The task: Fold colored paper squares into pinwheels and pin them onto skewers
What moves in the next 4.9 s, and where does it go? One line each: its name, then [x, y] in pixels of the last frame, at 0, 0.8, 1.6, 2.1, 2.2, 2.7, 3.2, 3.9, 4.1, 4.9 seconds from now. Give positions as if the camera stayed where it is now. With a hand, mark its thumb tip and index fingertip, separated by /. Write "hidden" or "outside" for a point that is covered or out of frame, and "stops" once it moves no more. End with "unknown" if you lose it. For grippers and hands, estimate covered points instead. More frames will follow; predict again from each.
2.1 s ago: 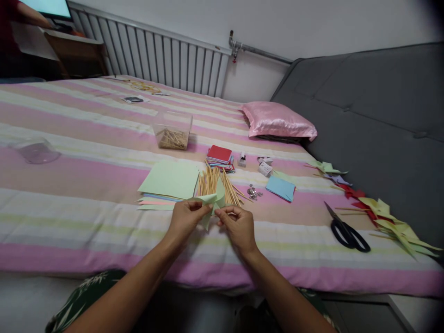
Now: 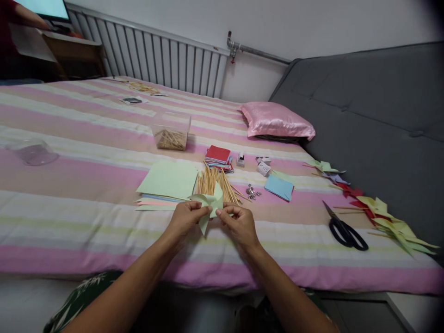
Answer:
silver thumbtack: hidden hidden [253, 190] [247, 197] [246, 199] [243, 204] [244, 205] [244, 206] [240, 202] [214, 211]
right hand: [218, 211]/[219, 219] [254, 199]/[253, 192] [255, 190]/[252, 189] unknown

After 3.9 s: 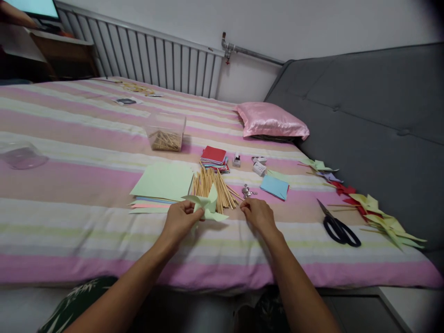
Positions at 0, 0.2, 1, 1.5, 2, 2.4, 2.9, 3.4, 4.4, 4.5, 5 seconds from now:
light green paper pinwheel: [208, 205] [208, 205] [209, 204] [210, 204] [210, 204] [213, 204] [215, 209] [215, 210] [216, 209] [215, 208] [223, 207]
silver thumbtack: [240, 206] [235, 203] [209, 213] [209, 214] [210, 214] hidden hidden hidden hidden hidden hidden
left hand: [205, 211]/[204, 214] [206, 211]/[202, 215] [210, 213]/[193, 222] [211, 213]/[195, 221] [211, 214]/[205, 222] [211, 215]/[208, 221] [211, 218]/[212, 215] [214, 218]/[212, 218] [217, 219]/[214, 220] [216, 216]/[213, 219] [207, 216]/[211, 213]
right hand: [245, 208]/[240, 209] [239, 205]/[236, 204] [213, 215]/[211, 216] [214, 213]/[213, 216] [214, 213]/[214, 217] [214, 213]/[225, 202] [213, 213]/[210, 206] [213, 214]/[210, 209] [214, 212]/[213, 209] [215, 211]/[213, 209] [225, 209]/[224, 203]

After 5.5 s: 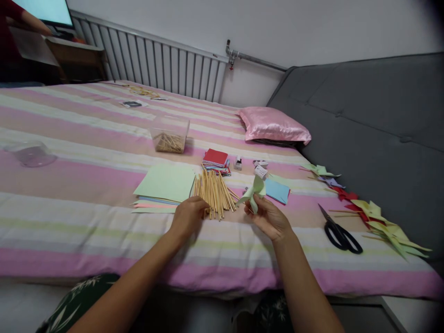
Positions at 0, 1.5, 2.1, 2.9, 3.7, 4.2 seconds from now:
light green paper pinwheel: [253, 192] [251, 194] [250, 193] [245, 205] [225, 212] [218, 216]
wooden skewer: hidden hidden [207, 200] [215, 194] [212, 195] [215, 204]
left hand: [204, 209]/[210, 211] [207, 206]/[202, 213] [205, 204]/[202, 212] [194, 201]/[196, 201] [194, 201]/[196, 200] [201, 207]/[205, 207]
right hand: [254, 195]/[254, 194] [252, 196]/[252, 196] [251, 196]/[252, 196] [243, 204]/[243, 202] [235, 208]/[232, 208] [231, 214]/[228, 211]

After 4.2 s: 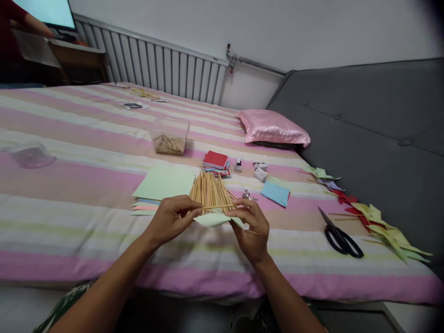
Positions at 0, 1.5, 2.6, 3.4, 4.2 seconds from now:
light green paper pinwheel: [218, 219] [215, 220] [216, 218] [225, 211] [226, 196]
right hand: [231, 217]/[228, 214] [229, 219]/[225, 215] [230, 217]/[227, 213] [233, 210]/[239, 205] [245, 201]/[247, 200]

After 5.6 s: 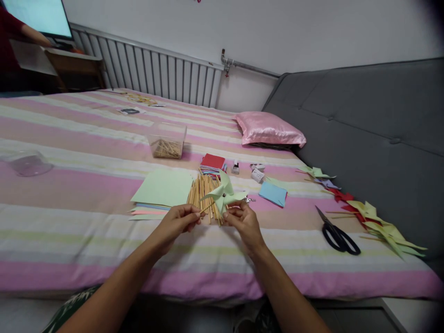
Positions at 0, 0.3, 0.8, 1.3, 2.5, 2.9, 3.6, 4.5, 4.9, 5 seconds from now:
light green paper pinwheel: [224, 195] [226, 200] [230, 203] [232, 213] [234, 233] [235, 235] [234, 233] [220, 190] [227, 194] [229, 195]
wooden skewer: [207, 207] [208, 211] [212, 213] [212, 221] [215, 234] [214, 235] [213, 234] [206, 207] [213, 213] [215, 214]
silver thumbtack: [224, 195] [226, 199] [230, 203] [232, 213] hidden hidden hidden [220, 190] [227, 196] [229, 197]
left hand: [203, 214]/[202, 219] [204, 217]/[204, 221] [207, 220]/[207, 225] [207, 226]/[206, 232] [206, 239]/[209, 245] [205, 240]/[210, 245] [207, 239]/[210, 244] [205, 214]/[204, 219] [213, 221]/[214, 221] [214, 222]/[215, 222]
right hand: [225, 212]/[230, 205] [236, 204]/[239, 192] [233, 205]/[236, 199] [240, 202]/[242, 195] [232, 231]/[228, 205] [227, 232]/[223, 213] [226, 227]/[225, 213] [234, 207]/[232, 198] [230, 205]/[230, 205] [228, 206]/[229, 208]

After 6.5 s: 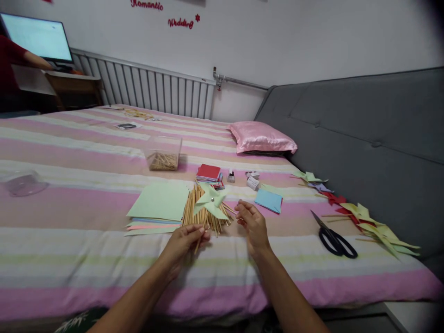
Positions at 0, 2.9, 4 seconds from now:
left hand: [209, 229]/[209, 229] [212, 259]/[217, 243] [147, 256]/[138, 231]
right hand: [239, 206]/[239, 204] [304, 194]/[303, 194] [251, 235]/[262, 223]

